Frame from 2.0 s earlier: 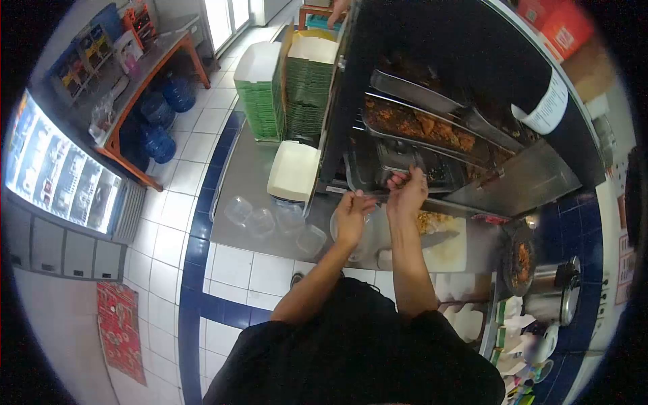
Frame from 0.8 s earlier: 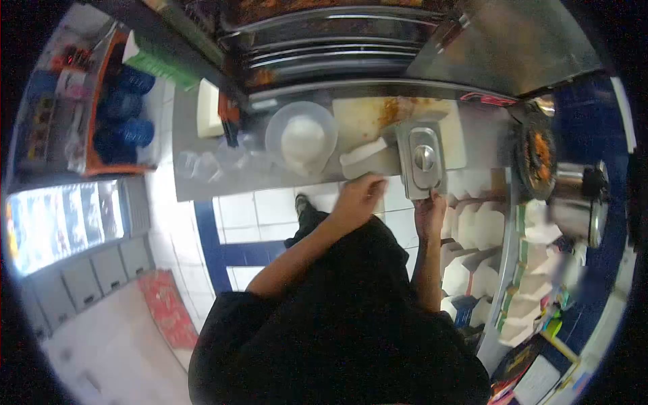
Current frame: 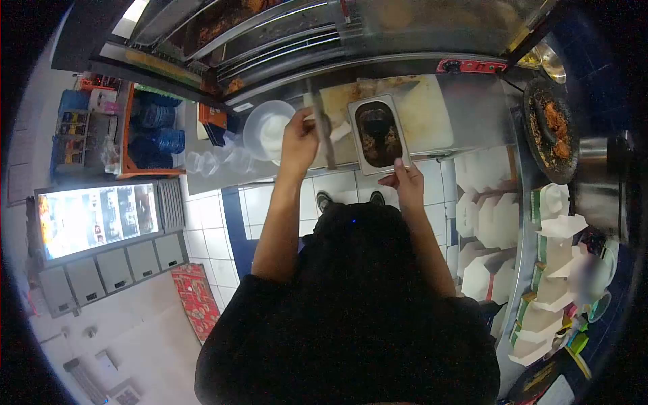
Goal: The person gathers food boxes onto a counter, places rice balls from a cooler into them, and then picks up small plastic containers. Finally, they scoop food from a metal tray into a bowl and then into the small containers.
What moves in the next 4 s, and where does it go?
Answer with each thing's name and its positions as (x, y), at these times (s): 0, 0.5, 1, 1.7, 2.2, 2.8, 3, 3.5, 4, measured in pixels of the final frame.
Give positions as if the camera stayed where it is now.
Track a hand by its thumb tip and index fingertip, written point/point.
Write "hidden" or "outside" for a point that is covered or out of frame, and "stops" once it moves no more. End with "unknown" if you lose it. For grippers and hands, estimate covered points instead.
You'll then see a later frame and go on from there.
steel pan lid: (321, 124) (336, 114) stops
black serving spoon: (378, 126) (378, 126) (381, 119) (377, 122) (381, 147) (377, 149) (375, 147) stops
left hand: (327, 126)/(324, 110) (332, 134)/(331, 126) (387, 155)/(391, 149) (380, 132)/(374, 130) (376, 139)/(370, 139) (370, 136)/(365, 145) (359, 129)/(362, 140) (352, 131)/(357, 142) (347, 131)/(353, 140)
right hand: (402, 158)/(390, 163) (412, 154)/(400, 153) (413, 154)/(402, 157) (406, 145)/(394, 147) (405, 141)/(395, 146) (403, 143)/(394, 149) stops

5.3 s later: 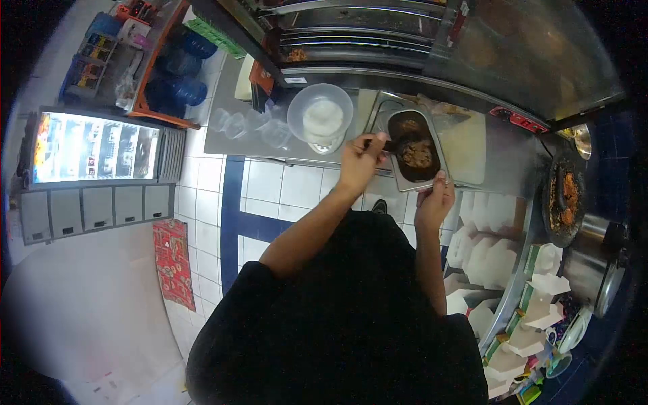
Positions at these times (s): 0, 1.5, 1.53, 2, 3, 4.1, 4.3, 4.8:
rectangular steel food pan: (414, 148) (411, 145) (411, 145) (413, 151) (411, 156) (393, 163) (386, 164) (370, 140)
black serving spoon: (402, 150) (306, 107) (306, 107) (309, 99) (409, 180) (398, 190) (396, 189) (347, 120)
left hand: (383, 132)/(386, 143) (287, 95)/(292, 104) (291, 95)/(295, 105) (310, 107)/(307, 111) (404, 191)/(406, 186) (384, 186)/(384, 183) (380, 178)/(377, 180) (306, 108)/(318, 114)
right hand: (445, 169)/(433, 174) (439, 169)/(433, 166) (440, 170)/(434, 167) (443, 177)/(435, 178) (439, 183)/(428, 186) (430, 187)/(418, 193) (424, 185)/(412, 191) (410, 156)/(398, 165)

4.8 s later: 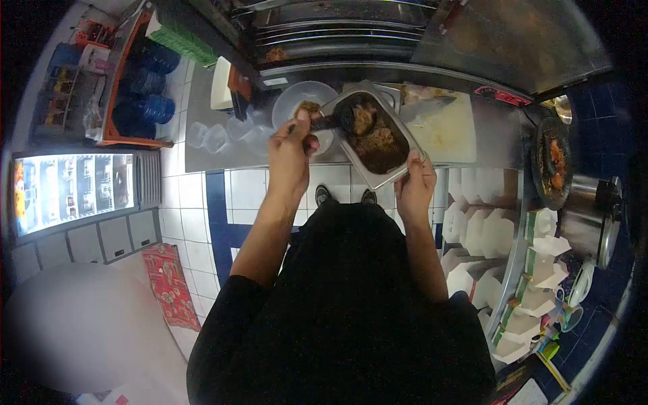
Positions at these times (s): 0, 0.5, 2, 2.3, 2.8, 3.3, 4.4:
rectangular steel food pan: (374, 137) (388, 131) (422, 155) (446, 173) (455, 171) (447, 169) (445, 172)
black serving spoon: (342, 117) (290, 99) (426, 171) (446, 186) stops
small clear plastic container: (308, 110) (308, 110) (308, 110) (308, 110) (299, 110) (183, 107) (201, 98)
left hand: (304, 111)/(317, 116) (283, 108)/(283, 109) (409, 150)/(407, 146) (304, 128)/(305, 130) (315, 118)/(290, 91) (195, 105)/(171, 104) (192, 149)/(188, 120)
right hand: (417, 148)/(406, 159) (431, 148)/(419, 154) (451, 182)/(443, 174) (475, 198)/(466, 193) (482, 204)/(475, 195) (476, 207)/(467, 191) (476, 207)/(465, 198)

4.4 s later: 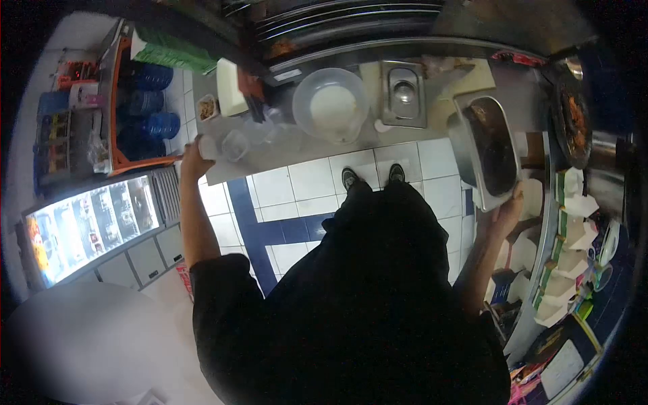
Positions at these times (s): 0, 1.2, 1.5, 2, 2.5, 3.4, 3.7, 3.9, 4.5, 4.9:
rectangular steel food pan: (486, 150) (488, 168) (481, 166) (471, 168) (463, 171) (441, 157) (437, 153) (435, 152) (425, 150) (421, 152)
black serving spoon: (491, 152) (491, 152) (491, 152) (491, 152) (465, 176) (464, 177) (451, 164) (450, 163) (445, 165) (441, 169)
small clear plastic container: (209, 147) (332, 104) stops
left hand: (211, 162)/(200, 133) (368, 119)/(355, 112) (467, 163)/(453, 142) (457, 165)/(440, 142) (444, 164)/(441, 152) (451, 192)/(451, 186) (436, 182)/(442, 175) (437, 182)/(439, 174) (432, 176)/(429, 169) (423, 174)/(418, 168)
right hand: (520, 183)/(509, 176) (521, 191)/(513, 183) (515, 185)/(505, 178) (507, 187)/(498, 185) (498, 182)/(487, 179) (480, 171)/(466, 174) (479, 168)/(464, 169) (476, 166)/(461, 167) (469, 162)/(453, 164) (464, 162)/(450, 167)

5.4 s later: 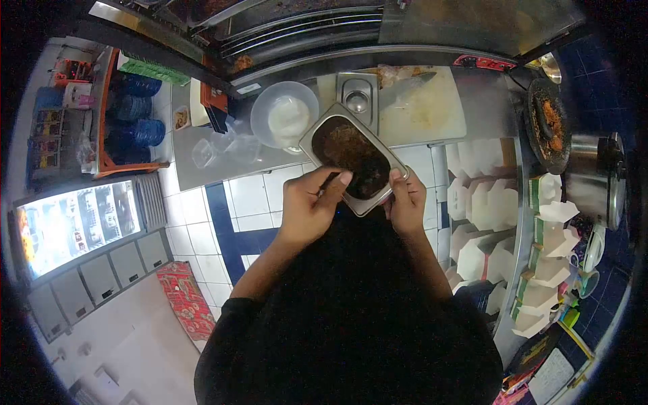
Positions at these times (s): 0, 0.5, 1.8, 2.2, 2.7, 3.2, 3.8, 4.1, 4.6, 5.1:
rectangular steel food pan: (351, 158) (349, 159) (323, 101) (333, 101) (342, 110) (334, 112) (327, 109) (324, 107) (324, 97) (349, 98)
black serving spoon: (364, 181) (356, 185) (241, 103) (215, 99) (227, 101) (245, 114) (243, 120) (232, 121) (246, 121) (253, 112)
left hand: (351, 175)/(348, 175) (341, 174)/(342, 177) (228, 107)/(234, 107) (202, 107)/(208, 101) (216, 113)/(220, 109) (234, 120)/(240, 121) (264, 127)/(263, 122) (245, 125)/(246, 122) (230, 131)/(235, 131) (219, 127)/(226, 123)
right hand: (395, 166)/(382, 171) (397, 167)/(382, 169) (365, 110)/(354, 106) (376, 111)/(367, 105) (386, 118)/(377, 118) (378, 117)/(369, 120) (369, 115)/(359, 117) (365, 109)/(356, 110) (378, 100)/(369, 99) (398, 106)/(386, 104)

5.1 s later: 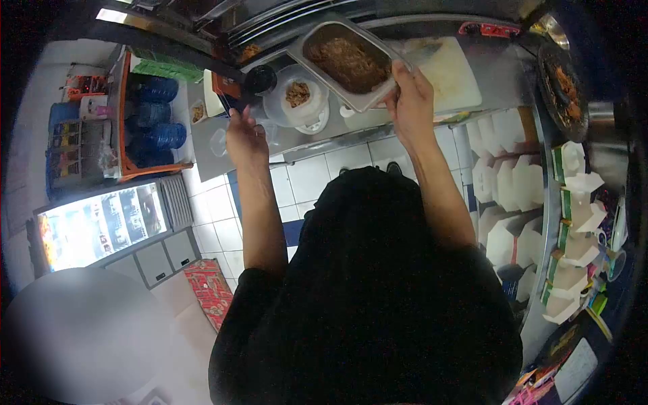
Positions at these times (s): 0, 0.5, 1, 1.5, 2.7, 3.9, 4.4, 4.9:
rectangular steel food pan: (348, 62) (379, 95) (410, 106) (420, 110) (447, 115) (384, 122) (378, 118) (377, 119)
black serving spoon: (257, 84) (338, 96) (338, 96) (338, 96) (338, 96) (364, 76) (383, 102) (381, 103)
small clear plastic container: (298, 94) (298, 94) (293, 94) (191, 138) (203, 127) stops
small clear plastic container: (220, 143) (220, 143) (220, 143) (220, 143) (229, 137) (299, 85) stops
left hand: (230, 109)/(238, 106) (270, 76)/(268, 71) (294, 103)/(287, 76) (201, 132)/(181, 136) (241, 142)/(216, 119) (349, 114)/(340, 106) (378, 135)/(374, 133) (374, 137)/(371, 133)
right hand: (397, 63)/(386, 65) (428, 101)/(417, 100) (457, 125)/(447, 132) (465, 133)/(449, 123) (487, 141)/(473, 130) (428, 127)/(416, 137) (423, 125)/(410, 134) (424, 126)/(411, 134)

